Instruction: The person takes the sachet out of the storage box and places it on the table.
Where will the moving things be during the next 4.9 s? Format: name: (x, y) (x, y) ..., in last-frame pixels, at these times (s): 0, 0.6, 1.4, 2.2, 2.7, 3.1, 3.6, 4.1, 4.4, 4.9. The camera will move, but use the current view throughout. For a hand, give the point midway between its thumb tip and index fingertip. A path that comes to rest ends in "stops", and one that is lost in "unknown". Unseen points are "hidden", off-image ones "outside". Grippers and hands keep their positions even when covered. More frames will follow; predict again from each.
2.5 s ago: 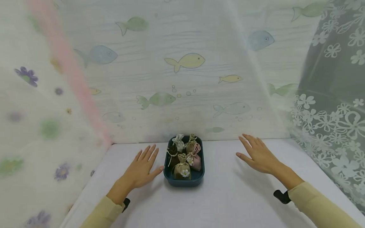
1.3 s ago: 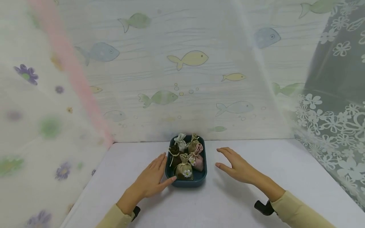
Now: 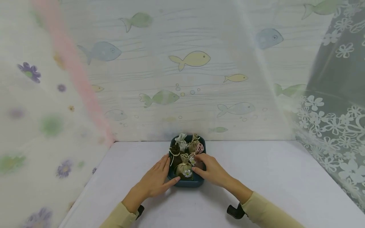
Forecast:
tan sachet with white flower: (184, 169) (184, 169) (182, 170) (187, 170) (193, 165) (200, 163) (214, 162) (228, 157) (234, 153) (239, 147)
right hand: (191, 162) (185, 165) (184, 164) (187, 165) (193, 161) (201, 159) (213, 157) (227, 153) (234, 148) (240, 142)

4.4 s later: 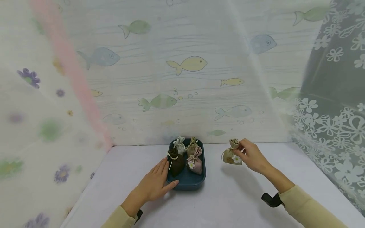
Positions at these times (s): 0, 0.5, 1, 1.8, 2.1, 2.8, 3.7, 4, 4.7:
tan sachet with white flower: (232, 155) (237, 148) (241, 148) (241, 151) (242, 150) (245, 148) stops
right hand: (232, 150) (238, 144) (242, 143) (243, 146) (246, 147) (235, 155) (208, 159) (202, 159) (194, 161)

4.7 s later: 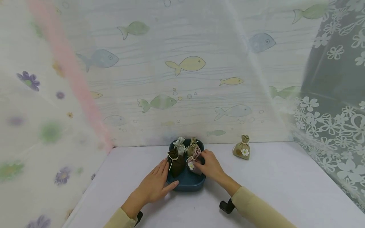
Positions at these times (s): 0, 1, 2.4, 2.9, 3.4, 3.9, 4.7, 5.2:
pink sachet with white flower: (194, 163) (193, 162) (218, 155) (222, 149) stops
right hand: (194, 161) (193, 159) (218, 150) (224, 145) (223, 145) (225, 148) (215, 156) (201, 161)

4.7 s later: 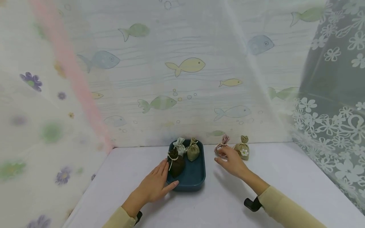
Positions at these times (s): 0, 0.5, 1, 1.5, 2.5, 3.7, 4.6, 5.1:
dark brown sachet: (177, 164) (177, 164) (177, 164) (177, 164) (177, 166) (194, 157) (230, 158) (242, 159)
right hand: (214, 156) (200, 161) (191, 164) (181, 160) (175, 160) (194, 153) (230, 154) (242, 155)

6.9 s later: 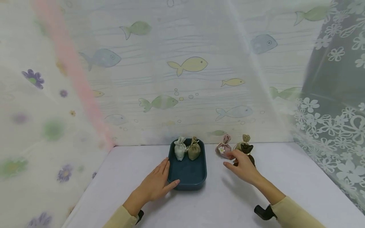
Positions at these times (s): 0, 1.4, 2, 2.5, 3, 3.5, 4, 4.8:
plain khaki sachet: (194, 150) (193, 151) (192, 151) (194, 148) (204, 149) (218, 153) (222, 160) (224, 160)
right hand: (223, 159) (192, 147) (192, 146) (195, 144) (205, 146) (219, 151) (222, 158) (225, 158)

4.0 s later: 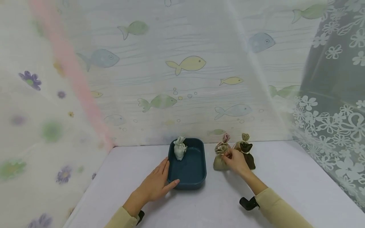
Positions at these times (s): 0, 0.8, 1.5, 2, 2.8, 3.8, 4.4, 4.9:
pale blue-white sachet: (180, 149) (180, 149) (180, 149) (180, 149) (179, 150) (177, 152) (179, 147) (188, 152)
right hand: (222, 157) (225, 157) (202, 148) (187, 138) (180, 144) (176, 146) (179, 139) (187, 142)

